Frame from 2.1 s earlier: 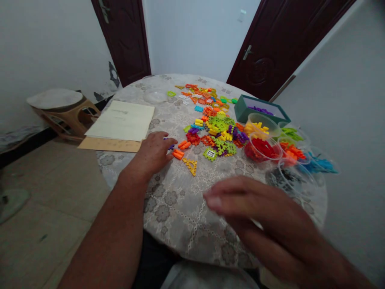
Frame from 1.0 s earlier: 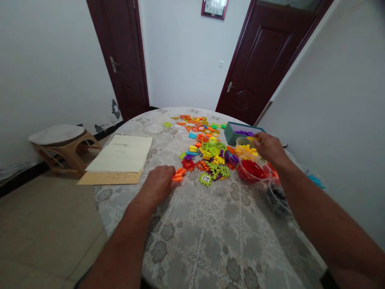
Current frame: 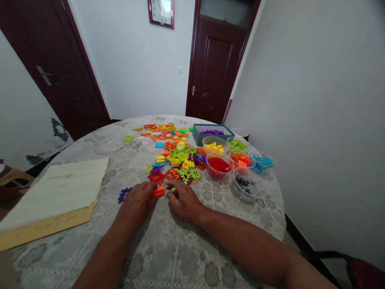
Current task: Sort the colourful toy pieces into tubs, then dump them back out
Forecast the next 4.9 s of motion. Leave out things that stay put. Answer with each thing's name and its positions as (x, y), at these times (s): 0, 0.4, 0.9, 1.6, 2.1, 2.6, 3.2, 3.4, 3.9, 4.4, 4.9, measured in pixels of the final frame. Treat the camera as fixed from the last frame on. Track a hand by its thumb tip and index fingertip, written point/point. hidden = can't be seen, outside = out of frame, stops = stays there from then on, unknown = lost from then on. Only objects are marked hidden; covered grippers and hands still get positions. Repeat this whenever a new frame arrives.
orange ribbed block: (158, 193) (163, 195) (162, 195) (187, 176) hidden hidden hidden hidden hidden hidden hidden
dark purple toothed square: (125, 194) (125, 194) (125, 194) (125, 194) (125, 194) (124, 197) (139, 194) (172, 203) (206, 154) hidden hidden
left hand: (158, 195)/(157, 192) (159, 203)/(163, 196) (156, 201)/(162, 184) (154, 192)/(154, 177) (127, 192)/(124, 184) (129, 202)/(127, 186) (145, 198)/(145, 186) (172, 209)/(176, 194) (168, 201)/(171, 189) (159, 198)/(160, 188) (158, 201)/(159, 189)
right hand: (170, 196)/(165, 185) (168, 199)/(163, 195) (170, 196)/(164, 191) (187, 181)/(185, 177) (241, 148)/(242, 148) (230, 160)/(227, 158) (182, 211)/(175, 201) (184, 200)/(181, 190) (210, 153)/(206, 151) (192, 168)/(190, 163) (174, 188)/(177, 174)

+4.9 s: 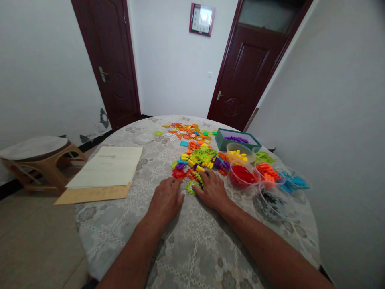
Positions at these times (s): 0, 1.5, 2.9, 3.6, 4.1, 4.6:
green square with white label: (191, 187) (199, 216) stops
bunch of green toothed pieces: hidden (218, 191) (202, 194) (181, 180) (183, 182) (187, 183)
magenta-purple toothed square: hidden (208, 207) (208, 207) (209, 200) (223, 198) (246, 131)
left hand: (181, 194)/(182, 183) (189, 188)/(191, 187) (208, 199)/(210, 189) (183, 182)/(179, 170) (185, 183)/(182, 172) (189, 184)/(185, 176)
right hand: (195, 186)/(199, 173) (216, 191)/(211, 187) (208, 191)/(200, 185) (207, 207)/(202, 192) (221, 200)/(214, 196) (246, 138)/(244, 131)

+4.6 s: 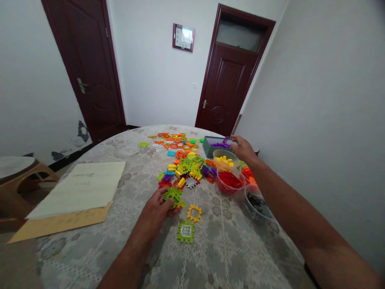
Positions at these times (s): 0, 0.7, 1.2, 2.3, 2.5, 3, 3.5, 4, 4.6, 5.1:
green square with white label: (186, 231) (186, 231) (186, 231) (186, 231) (186, 231) (188, 228) (186, 218) (188, 208) (244, 158) (250, 161)
bunch of green toothed pieces: (173, 197) (192, 207) (255, 154) (250, 163) (250, 163) (250, 163) (250, 163) (250, 163) hidden hidden
yellow square frame: (194, 214) (194, 214) (194, 214) (194, 214) (194, 214) (198, 214) (220, 178) hidden hidden hidden
left hand: (176, 198)/(172, 189) (195, 213)/(197, 203) (186, 206)/(185, 201) (180, 231)/(186, 211) (181, 241)/(188, 219) (179, 235)/(187, 220) (178, 227)/(184, 210) (182, 217)/(183, 201) (172, 209)/(173, 204) (170, 214)/(172, 210)
right hand: (229, 145)/(227, 139) (196, 219)/(195, 212) (259, 157)/(258, 155) (241, 179)/(235, 175) (203, 219)/(197, 206) (201, 214)/(198, 205) (221, 177)/(220, 171) (212, 180)/(208, 177) (248, 159)/(245, 158) (254, 162)/(252, 161)

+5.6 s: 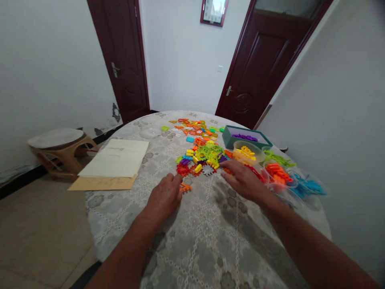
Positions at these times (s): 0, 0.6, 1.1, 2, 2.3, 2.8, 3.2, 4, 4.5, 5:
blue toothed frame: hidden hidden hidden (222, 194) (219, 198) (218, 182) (213, 173) (181, 177) (186, 180) (192, 183)
light blue toothed square: hidden hidden hidden (204, 179) (204, 179) (204, 179) (204, 179) (204, 179) (209, 181) (196, 185)
red square frame: (182, 170) (183, 171) (192, 195) (212, 220) stops
green toothed square: (179, 160) (177, 162) (183, 178) (190, 177) stops
left hand: (178, 192)/(182, 186) (175, 193)/(175, 178) (181, 200)/(184, 187) (199, 208)/(215, 197) (204, 207)/(212, 200) (204, 207)/(215, 199) (202, 194)/(204, 189) (186, 176)/(183, 170) (190, 180)/(187, 171) (200, 187)/(200, 178)
right hand: (225, 171)/(220, 165) (175, 157)/(178, 155) (188, 182)/(185, 174) (224, 184)/(219, 181) (223, 192)/(217, 187) (222, 182)/(217, 179) (219, 177)/(217, 176) (210, 189)/(208, 188) (214, 180)/(211, 175) (199, 196)/(196, 196)

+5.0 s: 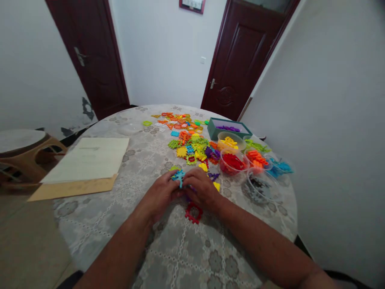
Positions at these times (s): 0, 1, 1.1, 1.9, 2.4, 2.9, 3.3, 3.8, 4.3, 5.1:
blue toothed frame: (177, 177) (277, 155) (287, 159) hidden hidden hidden hidden hidden hidden hidden
light blue toothed square: (181, 177) (279, 155) (288, 158) hidden hidden hidden hidden hidden hidden hidden
purple ribbed block: (194, 192) (194, 192) (194, 192) (194, 192) (194, 192) (192, 194) (192, 194) (186, 182) (186, 177) (193, 187)
small yellow ribbed block: (217, 186) (217, 186) (217, 186) (217, 186) (217, 186) (217, 186) (216, 188) (212, 186) (192, 188) hidden
left hand: (186, 179)/(185, 171) (188, 175)/(185, 171) (186, 174)/(183, 171) (177, 181)/(179, 175) (185, 186)/(185, 180) (191, 198)/(194, 192) (193, 200)/(193, 194) (186, 188)/(191, 180) (189, 181)/(189, 173) (195, 189)/(197, 183)
right hand: (185, 188)/(182, 188) (276, 156)/(277, 151) (286, 157)/(288, 154) (231, 192)/(224, 189) (249, 184)/(243, 182) (265, 190)/(262, 186) (217, 192)/(214, 184) (212, 191)/(209, 184) (193, 189)/(193, 184) (194, 197)/(186, 180)

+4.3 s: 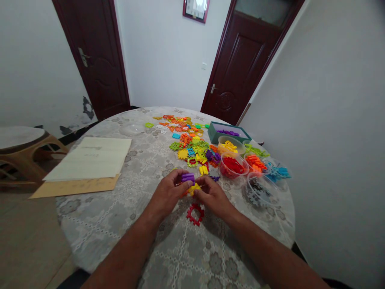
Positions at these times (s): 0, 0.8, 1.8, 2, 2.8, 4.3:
purple ribbed block: (188, 178) (195, 188) (228, 127) hidden hidden hidden
small yellow ribbed block: (194, 189) hidden (186, 179) (183, 177) (179, 173) (191, 181)
yellow ribbed block: (203, 170) (203, 170) (203, 170) (203, 170) (203, 168) (195, 186)
yellow ribbed block: (204, 180) (204, 180) (204, 180) (204, 180) (204, 180) (193, 191)
left hand: (192, 183)/(191, 174) (197, 190)/(199, 184) (188, 180)/(186, 175) (185, 178)/(183, 172) (180, 175)/(178, 168) (189, 182)/(191, 174)
right hand: (194, 191)/(194, 185) (196, 198)/(188, 181) (223, 134)/(224, 125) (222, 139)/(219, 135) (201, 167)/(203, 168) (190, 186)/(190, 185)

